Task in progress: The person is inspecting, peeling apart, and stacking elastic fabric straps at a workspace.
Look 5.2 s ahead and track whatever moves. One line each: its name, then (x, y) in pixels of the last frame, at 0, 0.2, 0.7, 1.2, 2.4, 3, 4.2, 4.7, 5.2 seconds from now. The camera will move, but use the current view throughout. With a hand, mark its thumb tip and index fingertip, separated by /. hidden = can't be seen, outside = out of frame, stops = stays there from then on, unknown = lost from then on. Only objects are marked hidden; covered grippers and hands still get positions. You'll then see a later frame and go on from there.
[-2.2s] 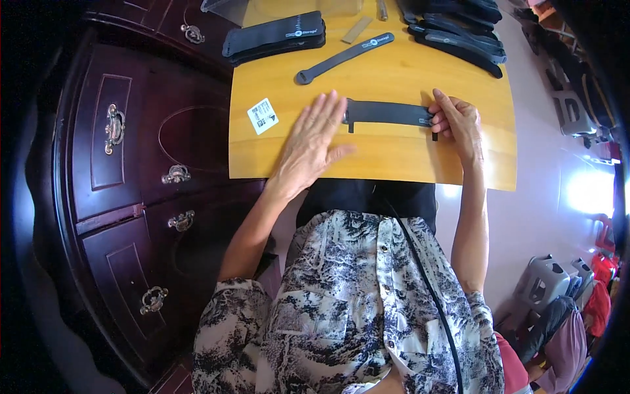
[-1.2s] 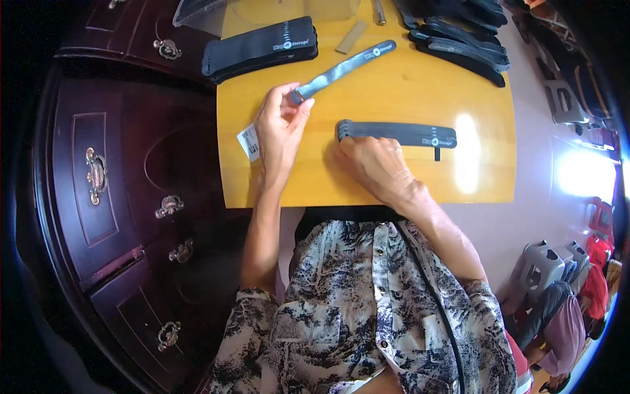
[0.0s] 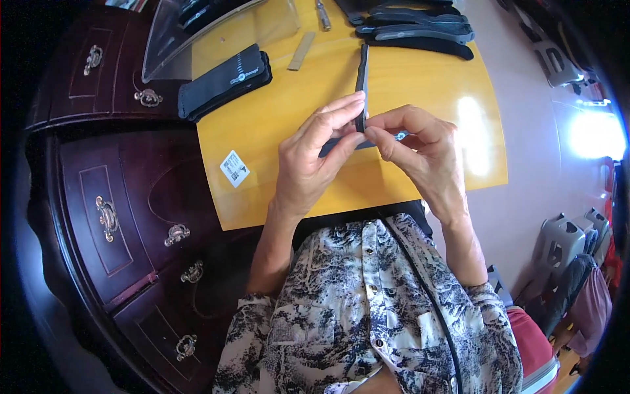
gray logo strap (layered): (362, 87) (367, 82) (365, 77) (346, 81) (347, 78) (334, 69) (321, 97) (322, 96) (327, 99)
gray logo strap with black back: hidden hidden hidden hidden hidden hidden (493, 89) (464, 94) (465, 85)
left hand: (361, 136)/(360, 102) (364, 134)/(365, 102) (363, 127)/(365, 98) (349, 127)/(336, 100) (330, 128)/(326, 113) (305, 117)/(309, 115) (274, 154)/(274, 154) (286, 141)/(290, 141) (292, 144)/(301, 140)
right hand: (376, 134)/(380, 127) (382, 132)/(383, 126) (380, 125)/(385, 118) (362, 124)/(368, 119) (337, 128)/(349, 121) (324, 139)/(328, 105) (527, 53)/(513, 45) (497, 83)/(496, 78) (497, 89)/(501, 90)

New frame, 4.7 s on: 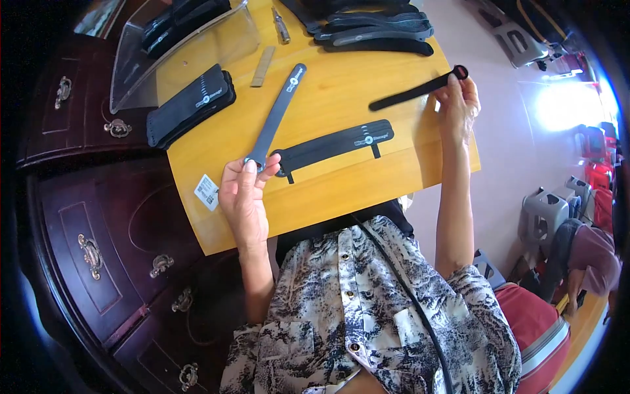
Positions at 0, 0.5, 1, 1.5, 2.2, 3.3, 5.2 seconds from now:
gray logo strap (layered): (277, 115) (282, 117) (278, 122) (279, 120) (276, 118) (281, 113) (255, 114)
gray logo strap with black back: (418, 91) (420, 81) (390, 80) stops
left hand: (249, 163)/(254, 162) (255, 165)/(264, 159) (259, 174)/(264, 162) (279, 168)/(277, 156) (299, 163)/(292, 157) (290, 159)/(286, 156) (222, 162)/(227, 160)
right hand: (454, 73)/(453, 69) (456, 79)/(460, 80) (444, 92)/(467, 81) (295, 168)/(294, 154) (312, 159)/(313, 150) (299, 163)/(307, 153) unknown

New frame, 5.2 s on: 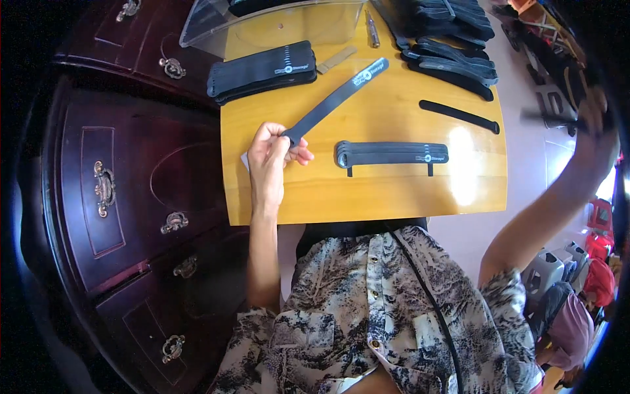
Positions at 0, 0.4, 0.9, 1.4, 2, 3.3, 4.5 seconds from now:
gray logo strap: (556, 119) (449, 193) (392, 210) (383, 191) (379, 177) stops
left hand: (283, 135)/(289, 134) (280, 119)/(268, 111) (363, 204)/(369, 196) (326, 188)/(333, 182) (321, 179)/(320, 171) (321, 180)/(317, 181) (323, 179)/(318, 185)

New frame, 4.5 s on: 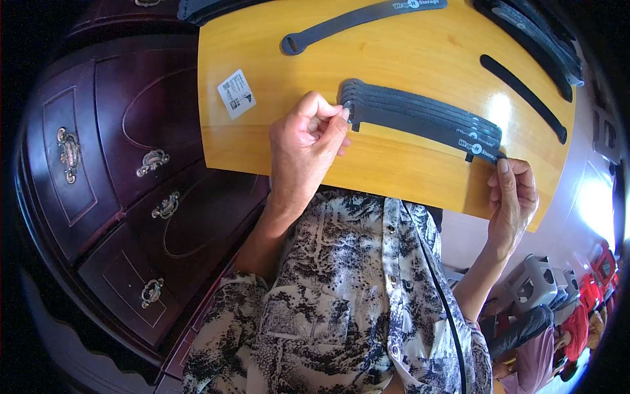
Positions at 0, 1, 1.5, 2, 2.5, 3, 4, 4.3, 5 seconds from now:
gray logo strap with black back: (528, 95) (528, 95) (528, 95) (528, 95) (528, 95) (528, 95) (528, 95) (528, 95) (549, 112)
gray logo strap: (420, 129) (426, 129) (431, 132) (431, 132) (429, 129) (421, 116) (432, 120) (439, 119) (434, 112)
left hand: (348, 114)/(339, 120) (348, 110)/(337, 118) (349, 112)/(338, 118) (347, 113)/(338, 120) (348, 110)/(336, 117) (353, 100)/(343, 101) (394, 110)/(393, 104) (394, 107)/(391, 102) (422, 143)/(422, 137)
right hand: (505, 162)/(502, 165) (502, 160)/(498, 164) (495, 158)/(496, 164) (493, 157)/(495, 164) (492, 150)/(493, 159) (486, 135)/(499, 147) (470, 113)/(472, 126) (481, 112)/(485, 121) (541, 125)/(542, 125)

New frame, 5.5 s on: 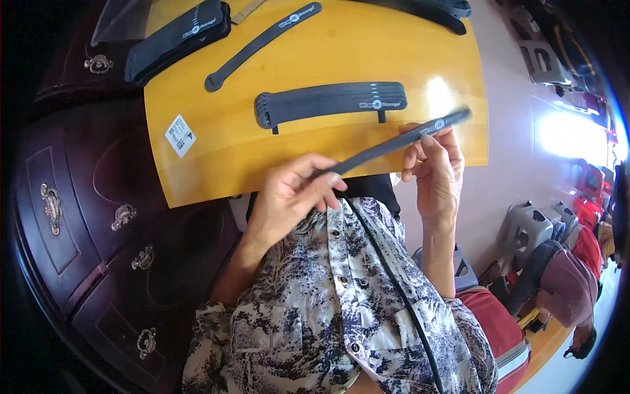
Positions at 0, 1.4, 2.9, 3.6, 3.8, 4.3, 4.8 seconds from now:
gray logo strap with black back: (391, 146) (332, 136) stops
left hand: (332, 176)/(339, 167) (264, 147)/(265, 138) (266, 141)/(263, 146) (270, 141)/(263, 147) (270, 141)/(263, 146) (273, 141)/(263, 147) (275, 140)/(265, 146)
right hand: (432, 129)/(426, 131) (427, 139)/(424, 136) (433, 138)/(436, 145) stops

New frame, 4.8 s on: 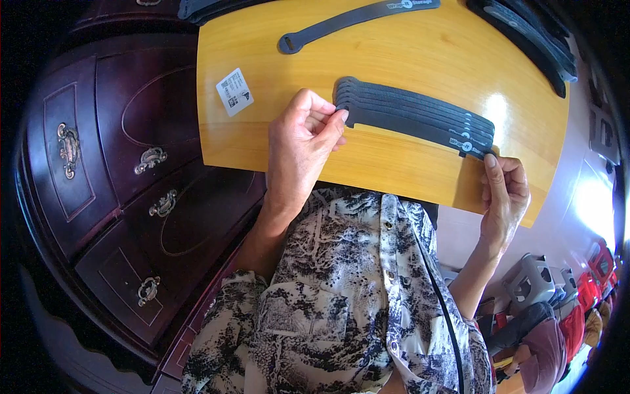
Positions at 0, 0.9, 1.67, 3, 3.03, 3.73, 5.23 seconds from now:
gray logo strap (layered): (353, 17) (353, 17) (353, 17) (353, 17) (353, 17) (353, 17) (445, 53)
gray logo strap with black back: (415, 130) (414, 127) (413, 126) (472, 131) (473, 131) (421, 115) hidden
right hand: (492, 157)/(492, 165) (484, 150)/(486, 157) (483, 146)/(484, 156) (402, 95)/(406, 107) (403, 93)/(406, 107) (484, 105)/(473, 127) (433, 111)/(432, 103)

